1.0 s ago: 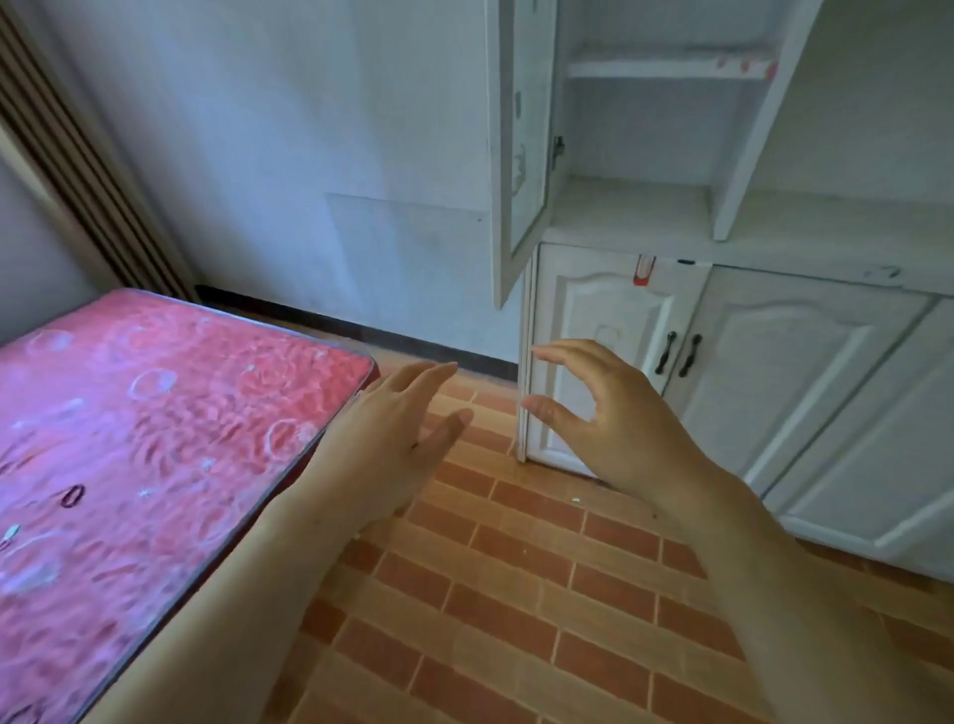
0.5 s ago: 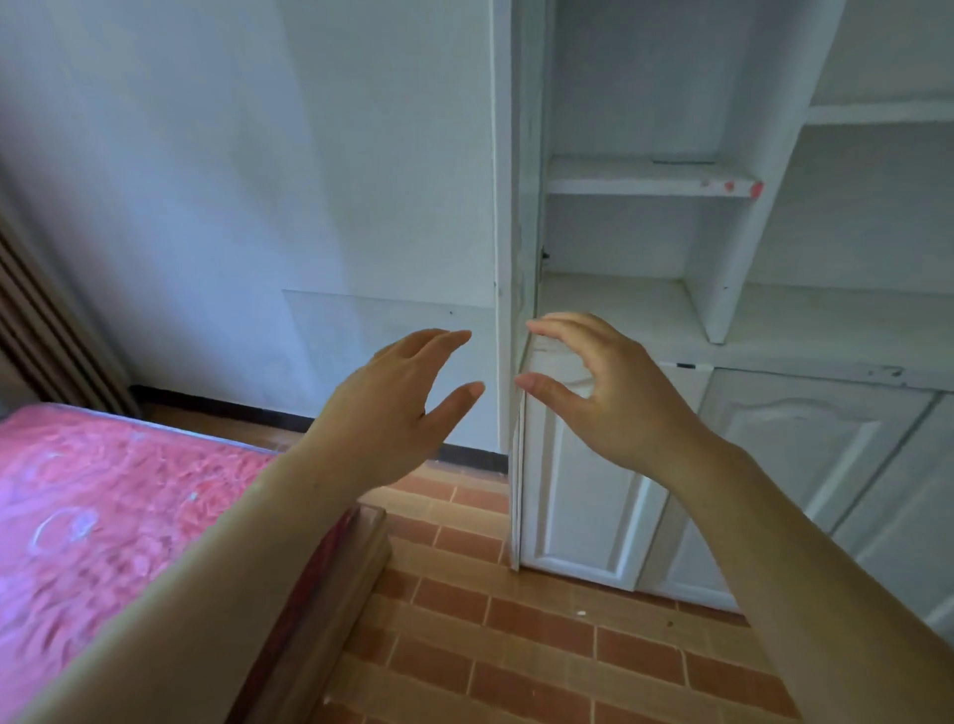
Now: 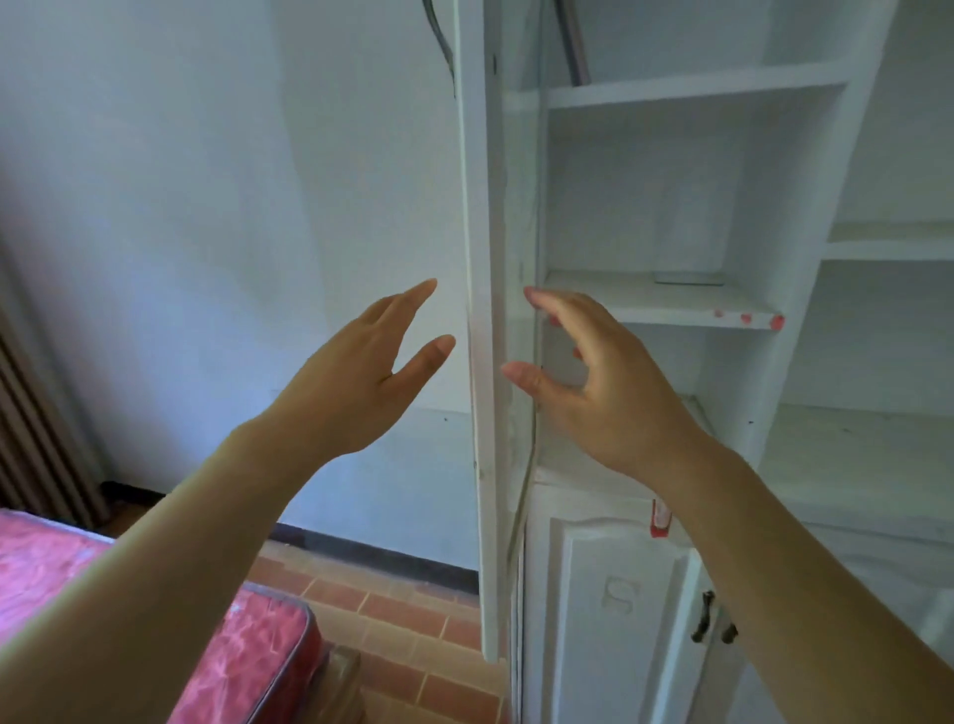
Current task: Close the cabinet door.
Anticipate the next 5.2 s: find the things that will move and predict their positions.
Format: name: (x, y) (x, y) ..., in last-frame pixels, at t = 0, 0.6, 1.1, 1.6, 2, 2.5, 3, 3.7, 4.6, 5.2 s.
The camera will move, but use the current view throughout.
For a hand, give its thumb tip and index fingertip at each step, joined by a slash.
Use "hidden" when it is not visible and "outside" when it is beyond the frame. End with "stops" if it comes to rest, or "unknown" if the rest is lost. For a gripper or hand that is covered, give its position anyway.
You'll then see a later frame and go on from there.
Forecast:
white glass-paneled cabinet door with stickers: (507, 224) (507, 224) (507, 224) (499, 141) (515, 144) (584, 133) (648, 134) (681, 146) (688, 150) (673, 160)
left hand: (449, 338)/(438, 274) (446, 256)/(457, 207) (454, 238)/(494, 179) (458, 235)/(482, 153) (492, 233)/(510, 159) (587, 242)/(584, 154) (691, 269)/(676, 170) (743, 302)/(741, 212) (738, 285)/(744, 213) (722, 302)/(740, 223)
right hand: (505, 359)/(523, 283) (471, 279)/(502, 203) (429, 275)/(484, 178) (442, 284)/(440, 163) (473, 283)/(491, 170) (600, 281)/(633, 183) (728, 289)/(784, 187) (800, 292)/(879, 200) (782, 298)/(827, 228) (768, 298)/(812, 224)

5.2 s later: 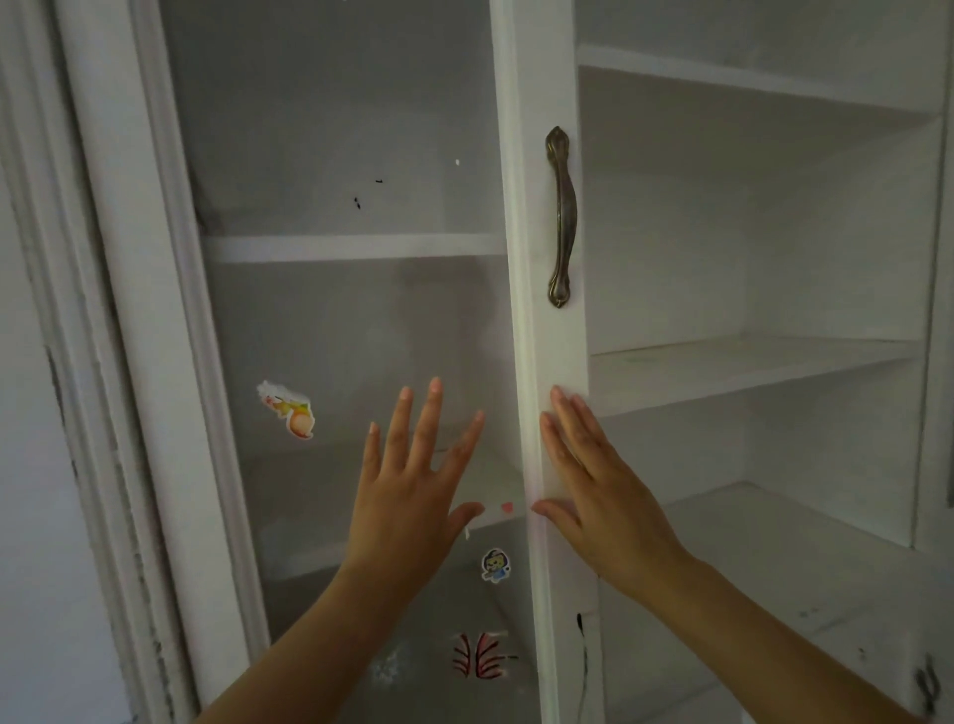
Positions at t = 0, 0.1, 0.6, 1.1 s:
left hand: (477, 515)/(470, 412) (474, 508)/(468, 410) (468, 493)/(462, 403) (459, 486)/(454, 403)
right hand: (528, 506)/(547, 410) (527, 502)/(545, 409) (518, 492)/(528, 400) (509, 479)/(518, 394)

